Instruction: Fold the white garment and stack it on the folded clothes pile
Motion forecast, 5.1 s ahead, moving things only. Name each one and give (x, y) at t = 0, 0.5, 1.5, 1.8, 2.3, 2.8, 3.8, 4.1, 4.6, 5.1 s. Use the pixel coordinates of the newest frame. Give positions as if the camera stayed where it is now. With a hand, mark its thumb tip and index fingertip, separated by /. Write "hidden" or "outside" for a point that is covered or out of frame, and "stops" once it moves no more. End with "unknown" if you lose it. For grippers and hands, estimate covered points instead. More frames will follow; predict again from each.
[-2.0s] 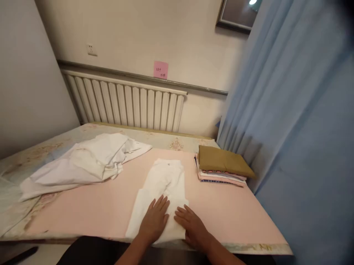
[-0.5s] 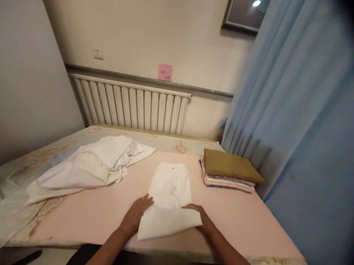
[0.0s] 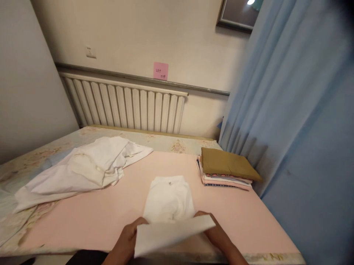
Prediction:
white garment with a small dark label: (170, 213) (170, 194) (169, 204) stops
left hand: (146, 227)/(149, 228) (151, 190)/(150, 195) (150, 206)/(147, 196) (175, 201)/(176, 190) (173, 200)/(172, 190) (173, 202)/(173, 190) (161, 193)/(159, 184) (158, 194)/(155, 184) (155, 198)/(152, 188) (166, 200)/(165, 189)
right hand: (195, 219)/(193, 222) (188, 189)/(188, 194) (190, 202)/(190, 205) (190, 201)/(189, 204) (192, 201)/(190, 203) (175, 198)/(169, 190) (175, 192)/(176, 183) (177, 193)/(179, 184) (183, 201)/(184, 192) (188, 209)/(187, 199)

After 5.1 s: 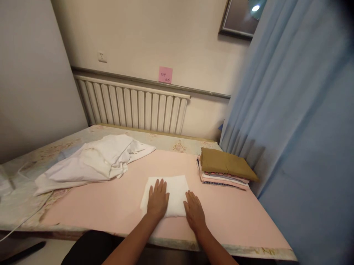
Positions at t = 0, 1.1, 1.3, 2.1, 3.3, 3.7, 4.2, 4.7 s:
left hand: (165, 193)/(165, 183) (167, 206)/(168, 194) (168, 217)/(167, 198) (168, 211)/(168, 205) (167, 208)/(167, 206) (169, 208)/(167, 208) (168, 209)/(167, 209) (166, 208)/(168, 208)
right hand: (186, 202)/(186, 193) (173, 207)/(170, 196) (171, 213)/(170, 198) (171, 212)/(169, 203) stops

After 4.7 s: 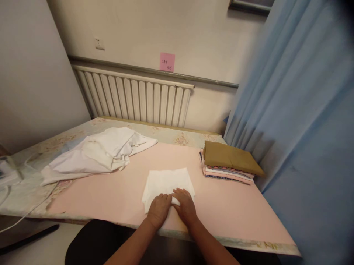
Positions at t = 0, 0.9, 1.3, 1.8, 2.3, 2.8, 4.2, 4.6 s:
white garment with a small dark label: (168, 187) (168, 187) (168, 188) (168, 188) (168, 186) (168, 177) stops
left hand: (168, 201)/(170, 200) (167, 203)/(171, 199) (166, 206)/(170, 198) (161, 204)/(163, 194) (157, 203)/(164, 194) (156, 191)/(164, 183) (165, 190)/(169, 181) (164, 190)/(166, 183)
right hand: (173, 203)/(171, 195) (172, 202)/(171, 195) (174, 206)/(170, 195) (172, 203)/(168, 198) (175, 204)/(169, 193) (174, 191)/(169, 182) (177, 162)/(176, 160) (174, 163)/(174, 164)

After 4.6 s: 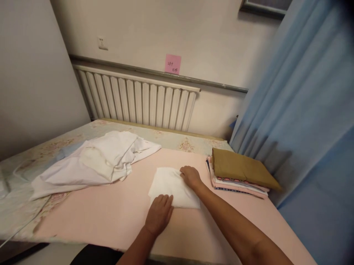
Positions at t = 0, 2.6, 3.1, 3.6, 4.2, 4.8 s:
white garment with a small dark label: (174, 188) (173, 228) stops
right hand: (182, 173)/(181, 174) (183, 221)/(176, 207) outside outside (207, 261)/(203, 252) (213, 262)/(206, 256)

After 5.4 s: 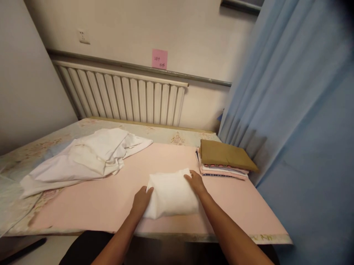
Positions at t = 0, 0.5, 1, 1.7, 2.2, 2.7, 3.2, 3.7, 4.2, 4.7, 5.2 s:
left hand: (151, 187)/(151, 192) (149, 188)/(150, 184) (166, 187)/(167, 176) (174, 192)/(175, 183) (172, 192)/(175, 182) (167, 187)/(167, 177) (162, 187)/(161, 178) (160, 190)/(158, 179) unknown
right hand: (186, 176)/(186, 177) (187, 177)/(186, 178) (187, 184)/(187, 179) (194, 193)/(192, 185) (175, 188)/(171, 180) (177, 187)/(176, 179) (180, 186)/(181, 178) (184, 190)/(184, 181) (166, 186)/(164, 177) (171, 181)/(172, 175) (181, 187)/(181, 178)

